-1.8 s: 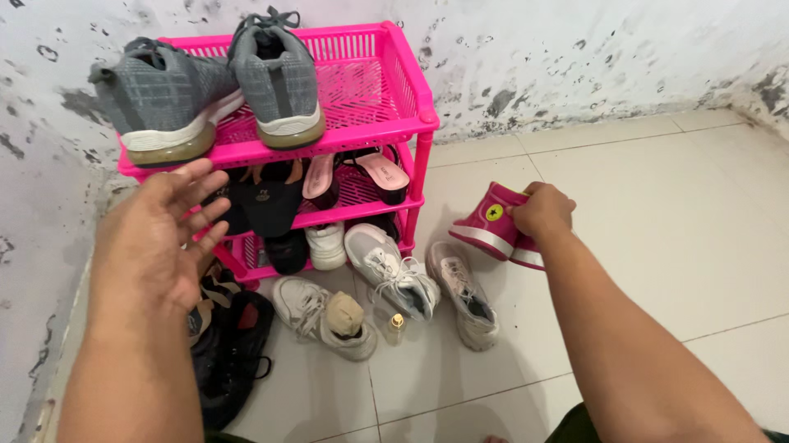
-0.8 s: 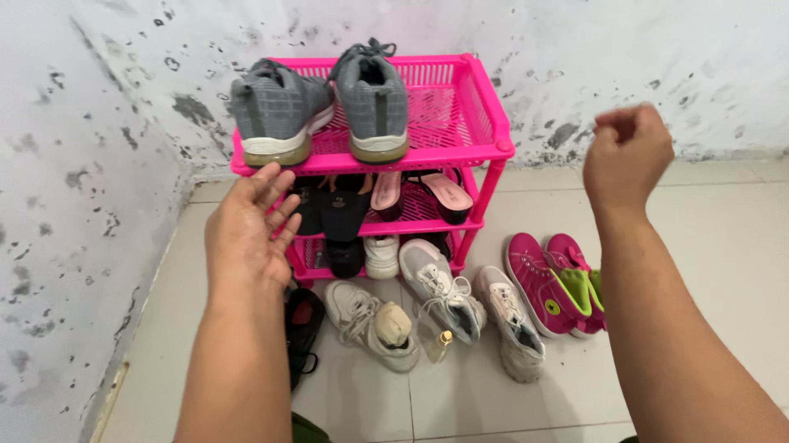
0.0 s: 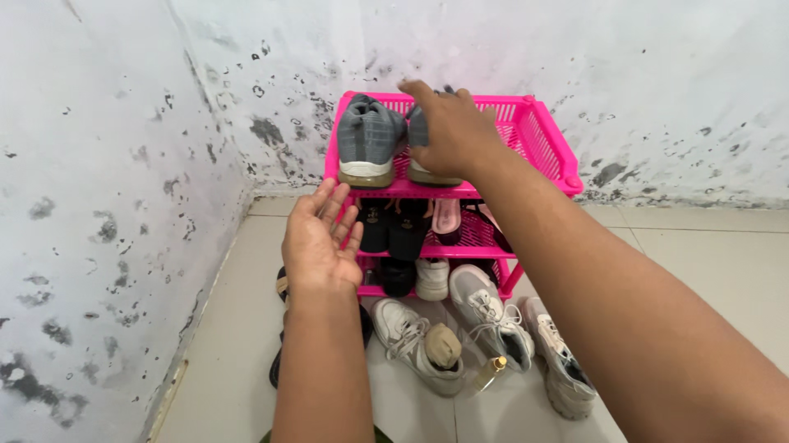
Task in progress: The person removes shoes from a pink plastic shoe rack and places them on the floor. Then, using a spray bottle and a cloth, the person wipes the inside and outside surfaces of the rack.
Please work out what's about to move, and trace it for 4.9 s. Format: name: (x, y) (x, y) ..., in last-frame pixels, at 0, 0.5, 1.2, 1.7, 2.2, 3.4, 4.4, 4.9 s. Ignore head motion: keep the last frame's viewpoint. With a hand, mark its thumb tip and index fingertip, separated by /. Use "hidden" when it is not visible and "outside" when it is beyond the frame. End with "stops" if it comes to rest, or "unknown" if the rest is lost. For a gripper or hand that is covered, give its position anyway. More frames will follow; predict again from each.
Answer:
pair of dark gray sneakers: (394, 138) (393, 143) (535, 80) (693, 211) (600, 273) (607, 294) stops
black flip-flop with tan strap: (408, 225) (408, 225) (408, 225) (408, 225) (408, 225) (408, 225) (416, 232) (411, 243)
left hand: (321, 189)/(333, 177) (321, 187)/(333, 177) (330, 190)/(341, 182) (367, 203)/(381, 193) (383, 201)/(398, 193) (303, 211)/(310, 194) (280, 207)/(290, 194) (360, 189)/(359, 204)
right hand: (416, 161)/(405, 90) (365, 154)/(378, 119) (583, 49)/(582, 32) (708, 196)/(727, 195) (589, 283)/(599, 260) (437, 245)/(444, 238) (422, 229)/(415, 225) (414, 253)/(401, 222)

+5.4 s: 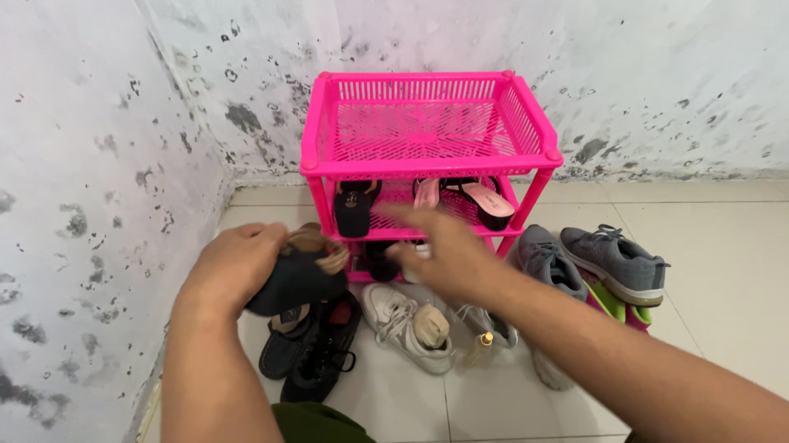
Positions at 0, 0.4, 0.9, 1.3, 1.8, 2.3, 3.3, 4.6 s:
pink plastic shoe rack: (427, 166) (427, 166) (427, 166) (414, 153) (415, 161) (414, 161) (447, 160) (444, 151)
black flip-flop with tan strap: (300, 273) (275, 249) (352, 254) (354, 239) (353, 242) (356, 244) (372, 241) (306, 281)
left hand: (277, 233)/(276, 242) (248, 219)/(244, 218) (341, 216)/(285, 180) (347, 199)/(280, 158) (342, 208)/(271, 166) (336, 209)/(287, 191) (351, 211)/(303, 200) (263, 236)/(264, 242)
right hand: (393, 256)/(373, 206) (513, 180)/(497, 144) (517, 177)/(493, 149) (511, 160)/(493, 138) (509, 189)/(528, 170) (512, 196)/(515, 189) (535, 195)/(543, 187) (488, 216)/(506, 199)

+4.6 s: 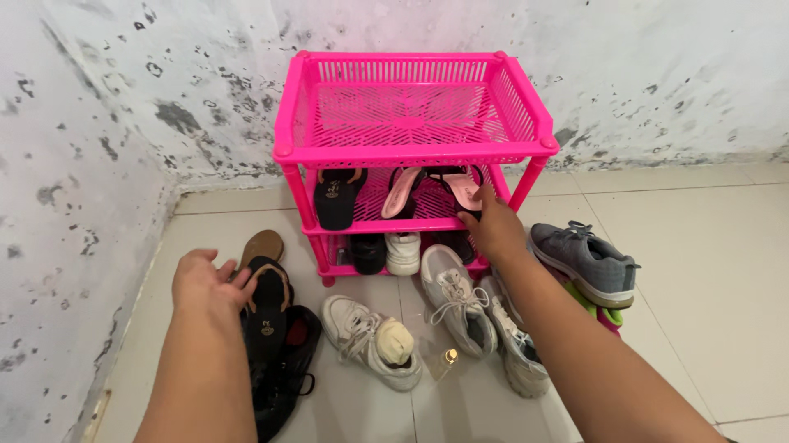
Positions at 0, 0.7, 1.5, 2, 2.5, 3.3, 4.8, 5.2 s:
pink and black heeled sandal: (464, 192) (456, 218) (312, 293) (325, 327) stops
pink and black heeled sandal: (402, 192) (402, 192) (402, 192) (402, 192) (402, 192) (397, 178) (253, 307) (289, 282)
left hand: (211, 252)/(215, 257) (163, 222)/(191, 219) (164, 216)/(185, 211) (176, 209)/(196, 205) (167, 204)/(186, 201) (172, 204)/(187, 204) (151, 214)/(173, 205) (141, 216)/(165, 209)
right hand: (461, 215)/(479, 196) (472, 192)/(493, 175) (361, 295)/(376, 282) (386, 239)/(392, 226) (375, 225)/(387, 194) (376, 210)/(392, 197) (364, 212)/(350, 199) (348, 282)/(341, 264)

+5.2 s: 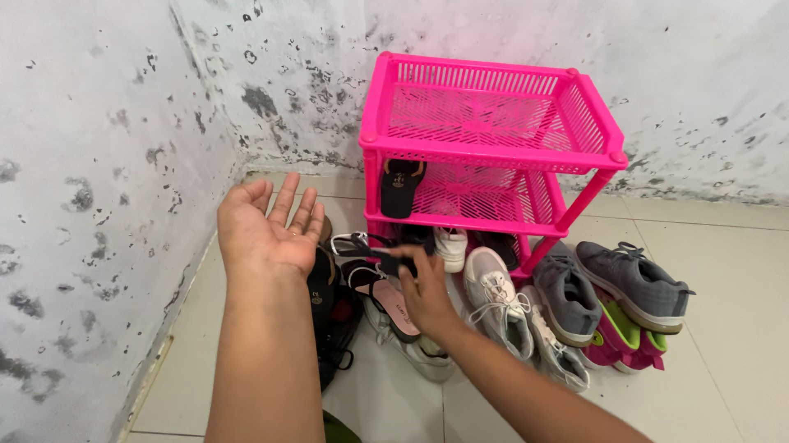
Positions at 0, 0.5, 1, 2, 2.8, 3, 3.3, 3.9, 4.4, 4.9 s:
black flip-flop with tan strap: (399, 187) (399, 187) (401, 182) (415, 207) (361, 295) (347, 273) (340, 276) stops
pink and black heeled sandal: (376, 257) (382, 285) stops
left hand: (258, 184)/(269, 182) (270, 179)/(279, 176) (271, 176)/(280, 173) (261, 174)/(273, 173) (245, 175)/(258, 171) (241, 177)/(255, 173) (239, 177)/(255, 172) (245, 180)/(260, 178) (249, 177)/(265, 171) (259, 174)/(276, 169)
right hand: (404, 273)/(399, 256) (411, 250)/(415, 226) (386, 232)/(385, 180) (418, 244)/(450, 216) (360, 347)/(366, 323) (357, 319)/(387, 274) (360, 321)/(372, 276) (411, 286)/(414, 266) (430, 267)/(439, 244) (418, 283)/(416, 252)

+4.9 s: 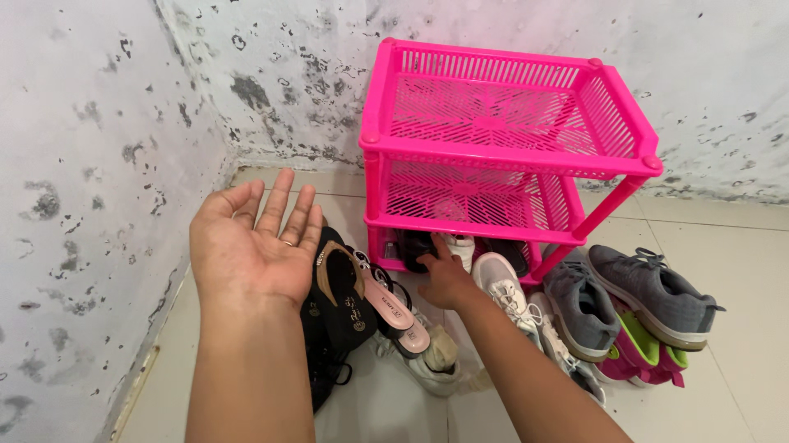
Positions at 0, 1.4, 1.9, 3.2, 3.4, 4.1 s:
black sneaker: (418, 250) (453, 302) (516, 320) (619, 300) stops
left hand: (242, 191)/(263, 181) (231, 194)/(249, 187) (230, 198)/(252, 186) (273, 196)/(293, 182) (241, 193)/(276, 177) (263, 186)/(299, 165)
right hand: (420, 294)/(418, 260) (441, 278)/(463, 246) (500, 244)/(529, 236) (740, 160)/(661, 167) outside (481, 257)/(477, 268)

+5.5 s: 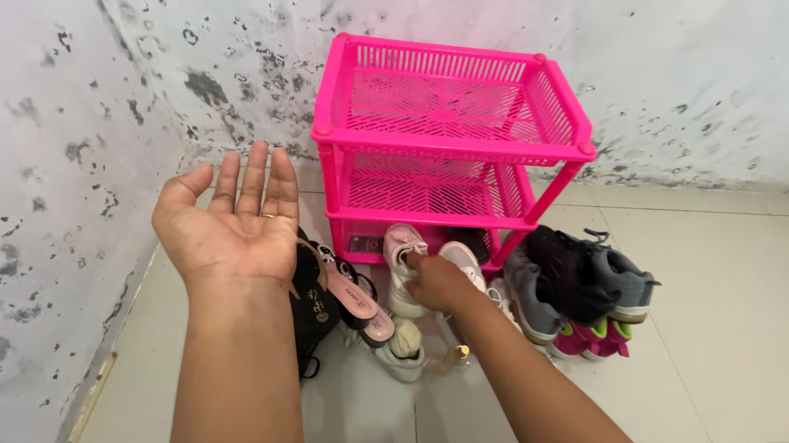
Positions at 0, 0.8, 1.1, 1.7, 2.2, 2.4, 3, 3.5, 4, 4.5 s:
white sneaker: (406, 265) (647, 229) (609, 265) (621, 268) stops
light gray sneaker with white laces: (464, 273) (464, 273) (464, 273) (464, 273) (458, 304) (446, 322) stops
flat black sandal: (470, 240) (470, 240) (470, 240) (470, 240) (470, 240) (470, 240) (470, 240) (450, 240) (454, 257) (503, 287)
left hand: (202, 168)/(235, 154) (255, 176)/(281, 159) (262, 177)/(289, 163) (257, 174)/(283, 160) (253, 174)/(278, 160) (255, 174)/(280, 160) (247, 171)/(270, 161) (242, 166)/(266, 154) (255, 162)/(284, 148) (268, 170)/(297, 156)
right hand: (409, 286)/(409, 265) (653, 214)/(675, 202) (627, 296)/(623, 282) (489, 318)/(484, 289) (496, 322)/(483, 288) (482, 309)/(473, 296) (462, 299)/(457, 265) (455, 290)/(446, 265) (476, 265)/(482, 263) (525, 262)/(523, 248)

